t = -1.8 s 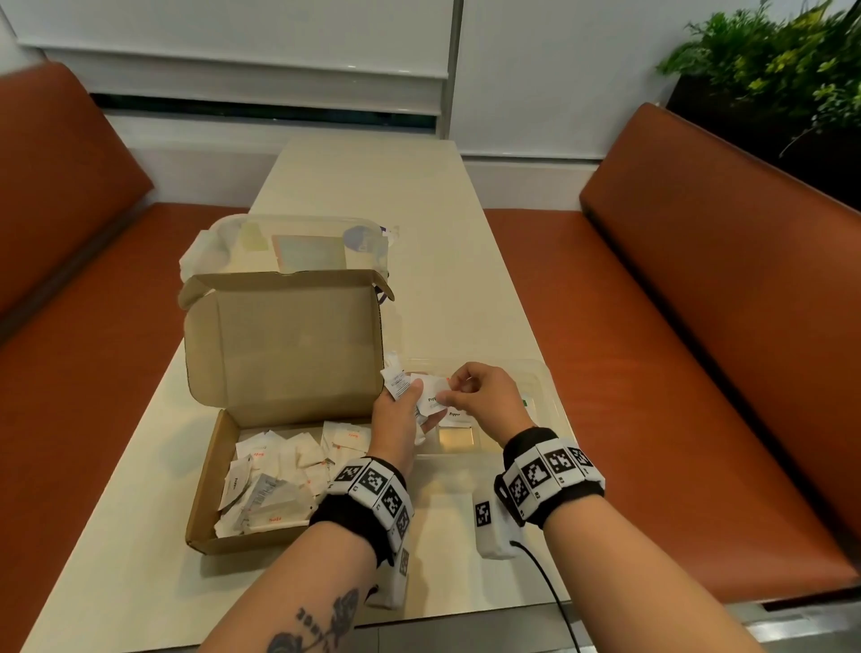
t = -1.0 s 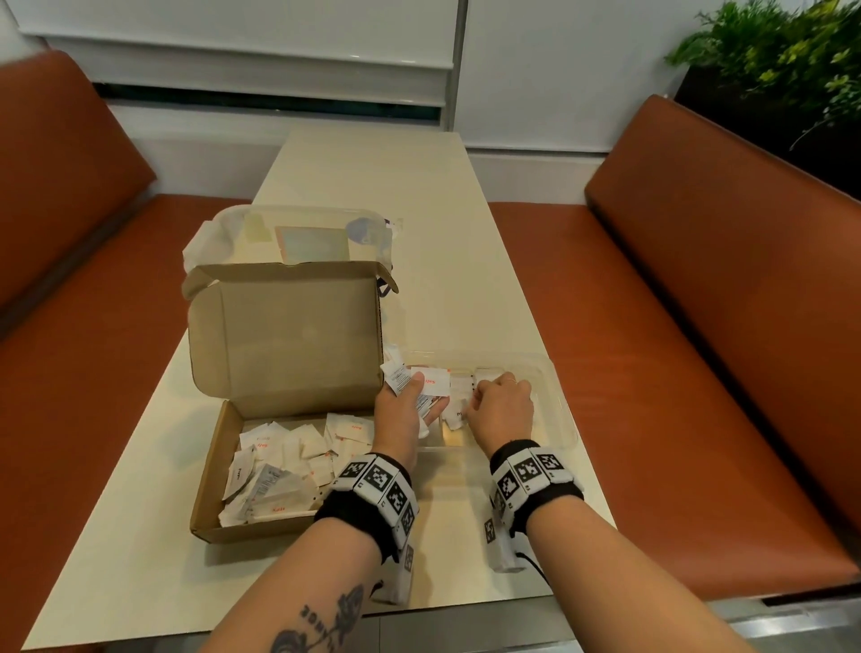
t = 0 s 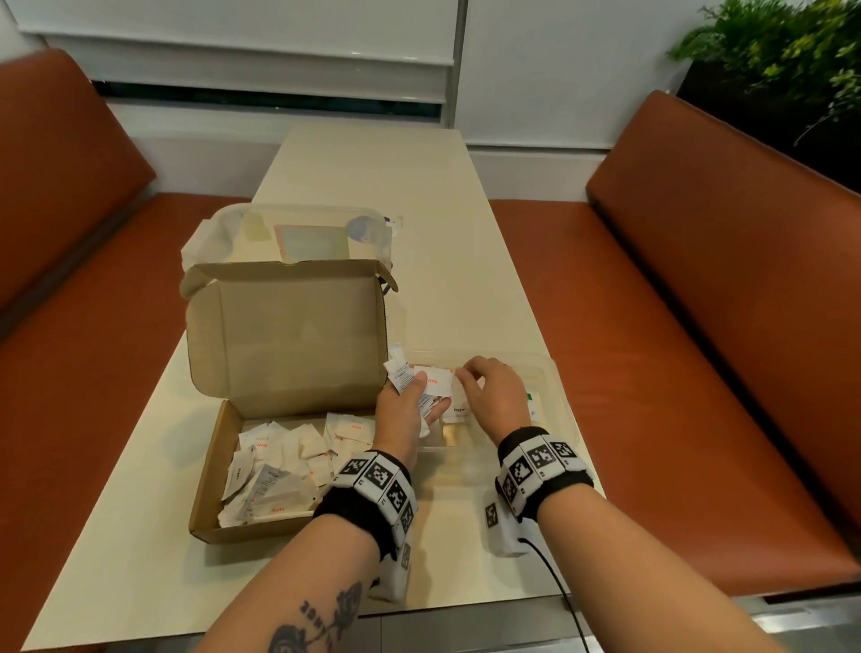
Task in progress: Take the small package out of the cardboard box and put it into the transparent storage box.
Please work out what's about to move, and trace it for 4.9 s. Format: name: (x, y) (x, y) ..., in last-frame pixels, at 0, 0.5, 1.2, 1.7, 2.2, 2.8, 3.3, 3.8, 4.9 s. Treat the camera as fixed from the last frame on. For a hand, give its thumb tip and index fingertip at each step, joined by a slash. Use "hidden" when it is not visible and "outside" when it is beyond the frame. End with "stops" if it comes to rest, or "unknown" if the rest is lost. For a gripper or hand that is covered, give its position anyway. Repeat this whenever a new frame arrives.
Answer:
bunch of white sachets: (410, 380) (418, 376) (421, 371) (412, 378) (413, 378) (414, 383) (428, 382) (430, 375) (416, 371)
white sachet with red print: (437, 381) (468, 371) (468, 375) (486, 386) (487, 390) hidden hidden hidden hidden
small white sachet: hidden hidden hidden hidden hidden hidden (446, 399) (468, 381) (493, 397)
left hand: (423, 373)/(426, 368) (432, 373)/(440, 369) (456, 378)/(449, 373) (443, 380)/(439, 373) (442, 380)/(439, 375) (437, 376)/(445, 377) (444, 368)/(455, 362) (450, 381)/(456, 387) (436, 364)/(443, 368)
right hand: (456, 368)/(460, 379) (475, 350)/(467, 347) (470, 369)/(473, 371) (489, 400)/(493, 398) (499, 403)/(496, 403) (482, 380)/(487, 382) (454, 384)/(457, 383) (465, 376)/(478, 373) (506, 386)/(500, 391)

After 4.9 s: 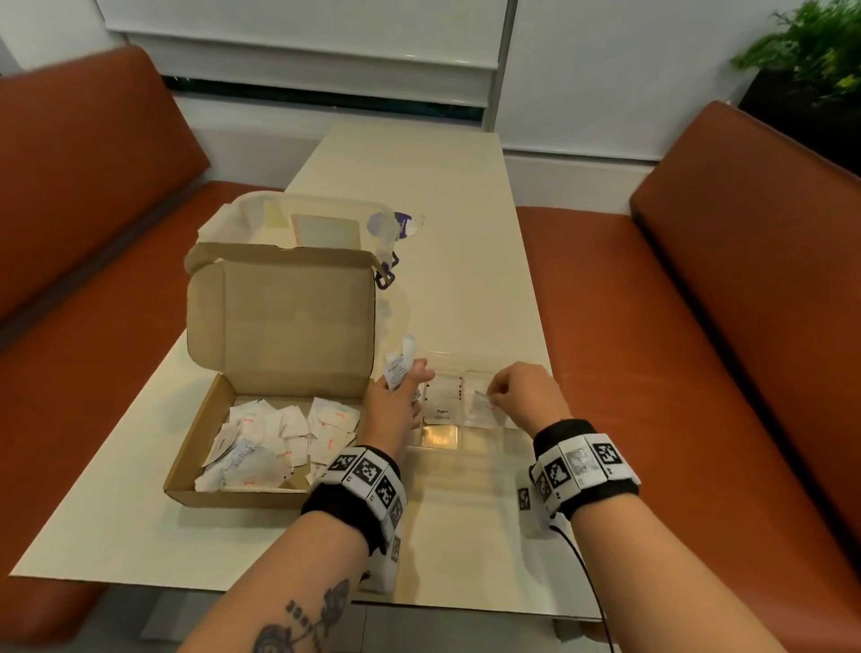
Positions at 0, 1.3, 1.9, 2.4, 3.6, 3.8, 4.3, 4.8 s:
bunch of white sachets: (400, 365) (395, 374) (403, 375) (399, 367) (367, 353) (357, 354) (377, 361) (388, 364)
white sugar stick: hidden hidden (435, 392) (437, 388) (444, 360) (423, 391) (435, 343) (417, 362)
left hand: (421, 361)/(428, 365) (416, 362)/(427, 361) (427, 373)/(443, 380) (420, 362)/(432, 375) (395, 353)/(405, 356) (384, 349)/(397, 353) (407, 361)/(411, 376) (408, 365)/(411, 381)
right hand: (494, 391)/(487, 395) (441, 373)/(446, 383) (421, 355)/(422, 361) (436, 388)/(441, 391) (443, 362)/(453, 359) (423, 391)/(432, 384) (428, 354)/(456, 329) (434, 358)/(429, 350)

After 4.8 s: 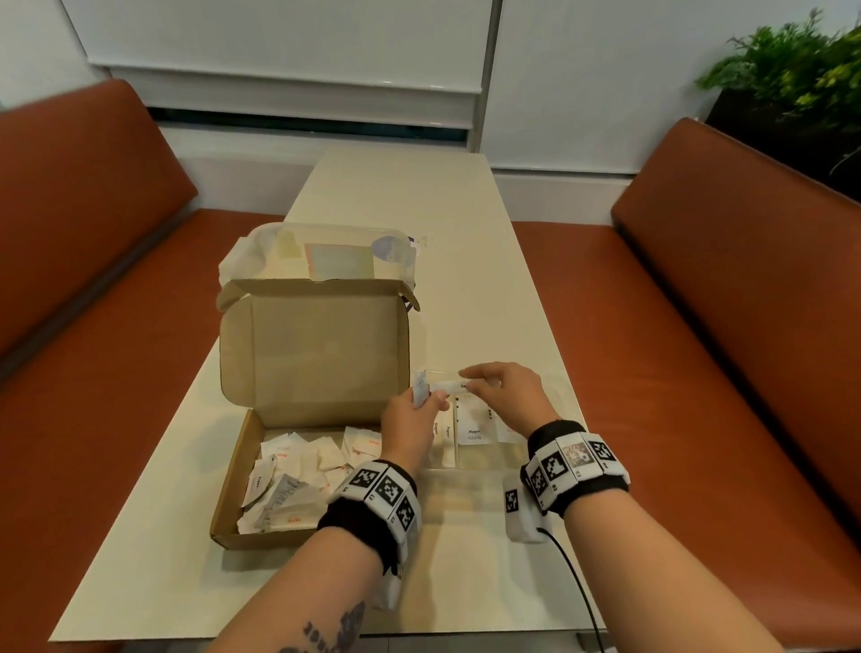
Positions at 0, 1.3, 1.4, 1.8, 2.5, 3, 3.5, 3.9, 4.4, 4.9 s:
bunch of white sachets: (421, 389) (399, 386) (399, 387) (396, 393) (397, 395) (441, 392) hidden hidden hidden hidden
white and green Stevia sachet: hidden (541, 426) hidden hidden hidden hidden (498, 391) (497, 392) (500, 410) (542, 430)
left hand: (440, 389)/(446, 405) (424, 387)/(432, 387) (424, 389)/(432, 390) (421, 393)/(430, 397) (422, 397)/(430, 400) (443, 395)/(453, 400) (487, 401)/(488, 404) (484, 402)/(486, 405) (481, 399)/(483, 413) (467, 391)/(478, 409)
right hand: (467, 380)/(460, 373) (459, 416)/(464, 413) (455, 414)/(465, 412) (453, 413)/(463, 405) (428, 449)/(427, 408) (426, 402)/(436, 396) (519, 397)/(508, 392) (505, 391)/(512, 398) (509, 412)/(516, 406) (556, 437)/(557, 435)

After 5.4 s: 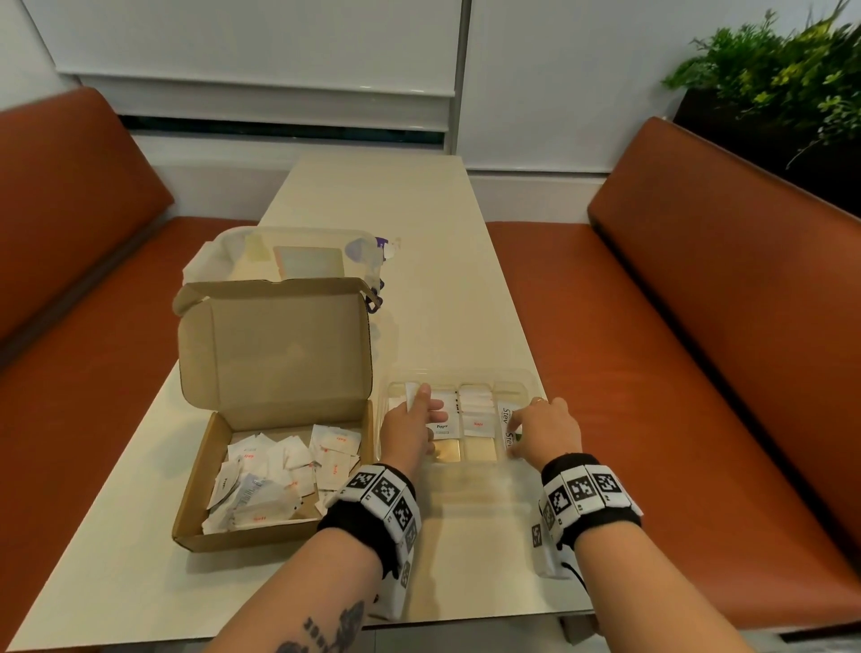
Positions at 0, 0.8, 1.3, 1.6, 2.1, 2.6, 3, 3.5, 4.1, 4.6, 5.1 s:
white sugar stick: (412, 396) (436, 371) (446, 376) (439, 383) (431, 397) (407, 422) (420, 429) (421, 429) hidden hidden hidden
left hand: (422, 385)/(442, 404) (400, 378)/(406, 382) (426, 386)/(420, 378) (419, 378)/(412, 372) (397, 392)/(397, 392) (366, 409)/(375, 404) (370, 415)/(378, 410) (370, 415)/(378, 410) (308, 388)/(311, 386) (240, 418)/(247, 415) (238, 422)/(242, 422)
right hand: (506, 444)/(508, 425) (444, 364)/(451, 350) (457, 367)/(460, 359) (444, 384)/(444, 383) (436, 405)/(439, 411) (426, 422)/(417, 419) (416, 439)/(415, 404) (415, 444)/(418, 399) (326, 420)/(332, 420) (275, 473)/(271, 427) (247, 491)/(278, 455)

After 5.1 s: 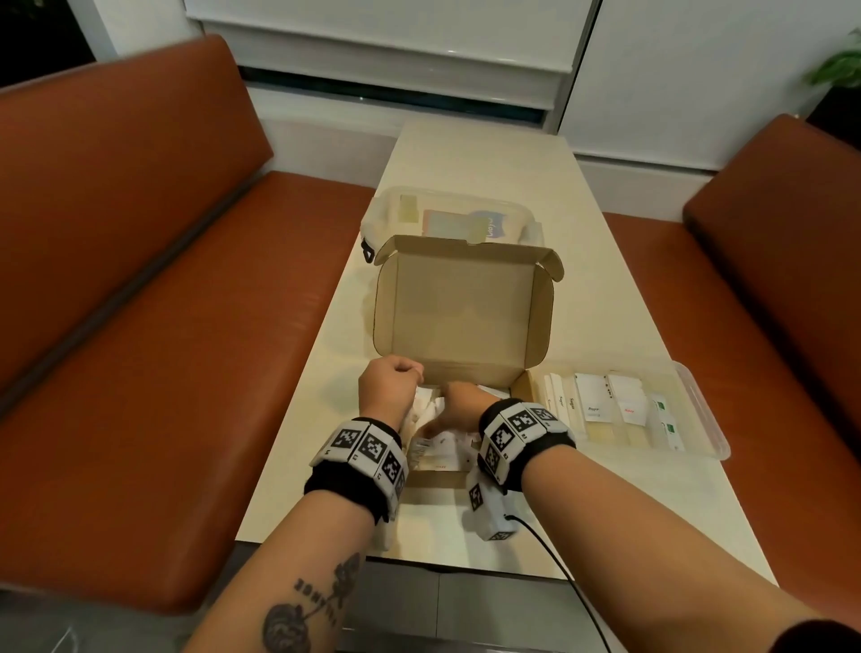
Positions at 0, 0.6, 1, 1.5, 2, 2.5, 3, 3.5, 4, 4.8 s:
handful of white sachets and sticks: hidden (455, 393) (472, 358) (477, 346) (460, 337) (454, 356) (476, 357) (505, 356) (485, 356) (485, 348)
white sugar stick with black lettering: hidden hidden hidden hidden hidden (473, 367) (496, 373) (534, 362) (506, 348) (528, 335)
left hand: (416, 372)/(428, 373) (419, 363)/(430, 362) (425, 331)/(430, 348) (434, 324)/(439, 343) (465, 313)/(480, 310) (453, 339)/(466, 336) (477, 346)/(484, 340) (523, 345)/(535, 344) (495, 345)/(505, 335) (498, 334)/(505, 329)
right hand: (420, 437)/(438, 408) (447, 395)/(454, 379) (478, 350)/(484, 348) (481, 341)/(487, 340) (469, 331)/(474, 335) (491, 352)/(493, 342) (519, 342)/(514, 334) (533, 322)/(531, 306) (519, 369)/(526, 366) (534, 352)/(535, 342)

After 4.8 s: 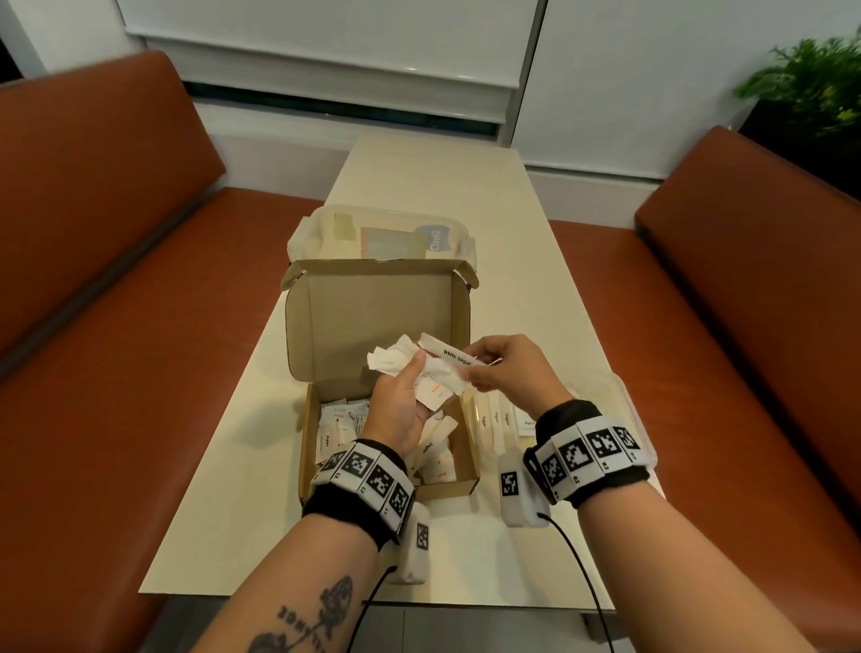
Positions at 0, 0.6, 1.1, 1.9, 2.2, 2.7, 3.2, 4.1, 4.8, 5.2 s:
handful of white sachets and sticks: (412, 369) (416, 381) (418, 386) (423, 383) (435, 385) (471, 394) (522, 394) (513, 410) (508, 409) (506, 406)
white sugar stick with black lettering: (452, 354) (513, 387) (494, 424) hidden hidden hidden hidden hidden hidden hidden
white sachet with orange print: hidden hidden hidden hidden (466, 389) (525, 385) (553, 391) (563, 412) hidden hidden
left hand: (423, 354)/(432, 348) (419, 368)/(427, 358) (421, 373)/(428, 362) (427, 370)/(435, 359) (444, 370)/(452, 358) (487, 381)/(495, 378) (543, 385)/(550, 384) (529, 391)/(525, 386) (523, 391)/(525, 390) (531, 386)/(537, 396)
right hand: (459, 371)/(459, 361) (517, 394)/(512, 398) (489, 414)/(489, 417) (482, 387)/(484, 382) (474, 372)/(476, 377) (533, 368)/(528, 366) (555, 387)/(560, 389) (569, 424)/(576, 414) (549, 398)/(560, 407) (534, 403)/(521, 400)

